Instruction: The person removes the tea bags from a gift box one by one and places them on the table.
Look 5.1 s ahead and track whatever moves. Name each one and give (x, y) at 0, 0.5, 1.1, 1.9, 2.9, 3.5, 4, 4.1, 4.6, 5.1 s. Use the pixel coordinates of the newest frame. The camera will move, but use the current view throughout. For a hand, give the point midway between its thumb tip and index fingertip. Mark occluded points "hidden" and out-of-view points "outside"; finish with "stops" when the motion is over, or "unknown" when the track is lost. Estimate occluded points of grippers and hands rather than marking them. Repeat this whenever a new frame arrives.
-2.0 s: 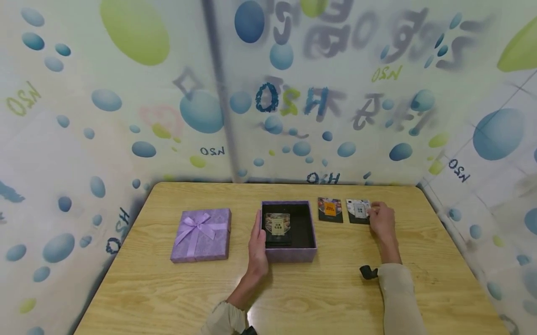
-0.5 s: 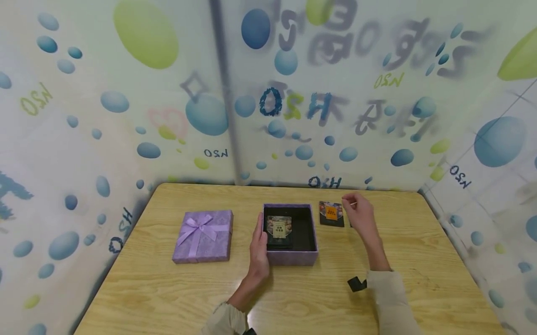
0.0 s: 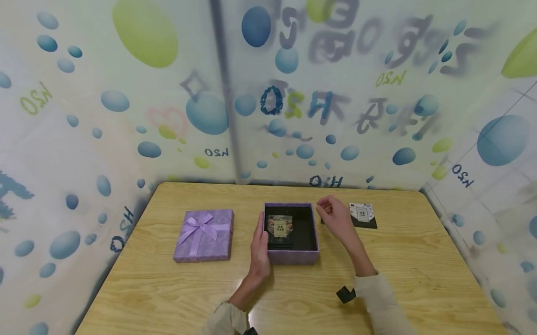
tea bag with yellow-green label: (280, 229) (280, 229) (280, 229) (280, 229) (278, 230) (278, 226) (277, 225) (277, 224) (276, 221) (277, 219)
right hand: (313, 207) (302, 209) (285, 221) (281, 241) (282, 236) (281, 226) (279, 224) (278, 224) (273, 218) (276, 214)

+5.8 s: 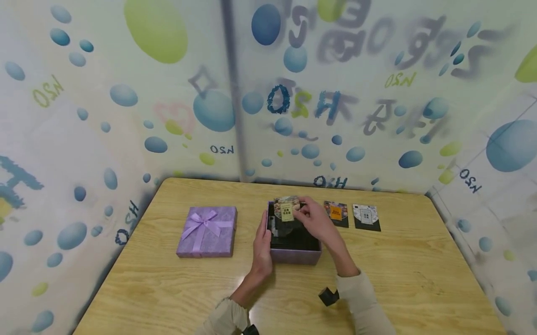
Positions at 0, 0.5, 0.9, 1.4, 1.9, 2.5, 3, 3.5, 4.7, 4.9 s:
tea bag with yellow-green label: (287, 213) (294, 208) (301, 205) (312, 206) (331, 206) (349, 202) (361, 201) (373, 203) (392, 213) (396, 215)
right hand: (290, 205) (297, 201) (306, 197) (316, 199) (335, 201) (351, 198) (364, 197) (376, 200) (396, 212) (400, 214)

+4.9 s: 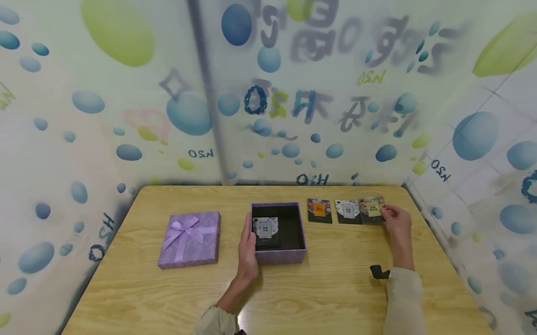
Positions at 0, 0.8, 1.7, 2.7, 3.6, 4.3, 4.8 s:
right hand: (379, 207) (385, 213) (385, 214) (347, 201) (311, 205) (293, 207) (282, 212)

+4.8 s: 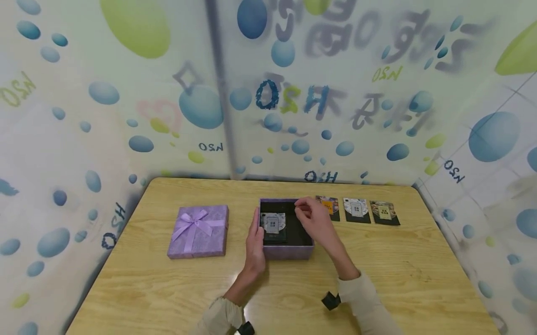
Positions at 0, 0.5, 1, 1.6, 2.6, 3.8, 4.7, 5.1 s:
right hand: (291, 208) (277, 213) (272, 223) (270, 223) (275, 220) (271, 219) (271, 217) (271, 214)

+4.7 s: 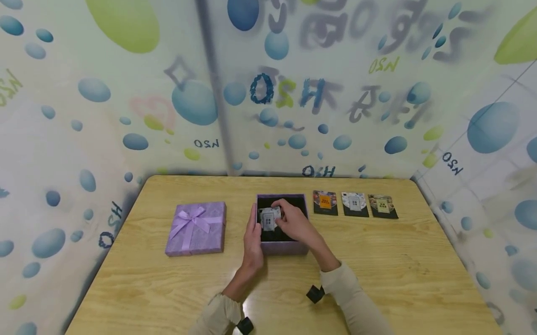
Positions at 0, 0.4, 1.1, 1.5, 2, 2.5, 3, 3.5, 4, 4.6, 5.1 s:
white and black tea bag: (270, 221) (270, 219) (272, 217) (272, 217) (276, 217) (283, 218) (304, 213) (320, 212) (329, 214) (330, 221) (328, 230)
right hand: (269, 214) (268, 211) (271, 208) (271, 207) (275, 206) (285, 208) (306, 202) (321, 202) (329, 204) (330, 211) (328, 221)

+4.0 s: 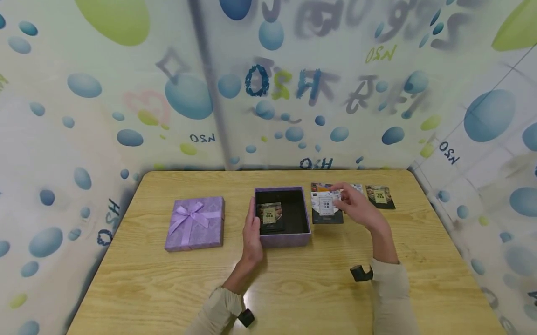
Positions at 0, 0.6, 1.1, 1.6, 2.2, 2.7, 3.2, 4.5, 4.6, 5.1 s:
white and black tea bag: (326, 207) (327, 214) (325, 223) (327, 227) (323, 227) stops
right hand: (327, 196) (328, 203) (326, 213) (328, 215) (329, 216) (330, 217) (328, 208) (295, 202) (293, 203) (283, 204)

